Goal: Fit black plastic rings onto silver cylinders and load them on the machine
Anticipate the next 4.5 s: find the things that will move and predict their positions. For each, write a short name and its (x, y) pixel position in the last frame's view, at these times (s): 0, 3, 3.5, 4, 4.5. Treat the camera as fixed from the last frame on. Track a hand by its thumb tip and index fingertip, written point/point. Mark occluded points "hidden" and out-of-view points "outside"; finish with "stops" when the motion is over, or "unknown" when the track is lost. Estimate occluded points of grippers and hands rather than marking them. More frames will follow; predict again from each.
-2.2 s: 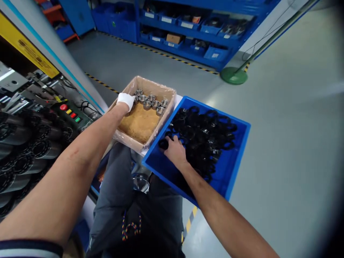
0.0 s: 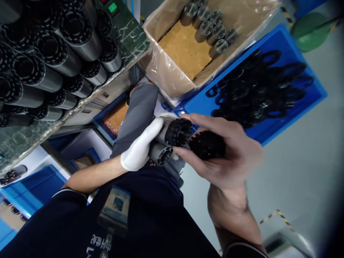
handful of black plastic rings: (207, 145) (176, 151) (182, 148) hidden hidden
handful of black plastic rings: hidden hidden hidden (214, 95) (212, 123)
right hand: (170, 148)/(192, 119) (154, 151)/(166, 130) (166, 147)/(167, 135) (210, 98)/(210, 95) (211, 128)/(216, 111)

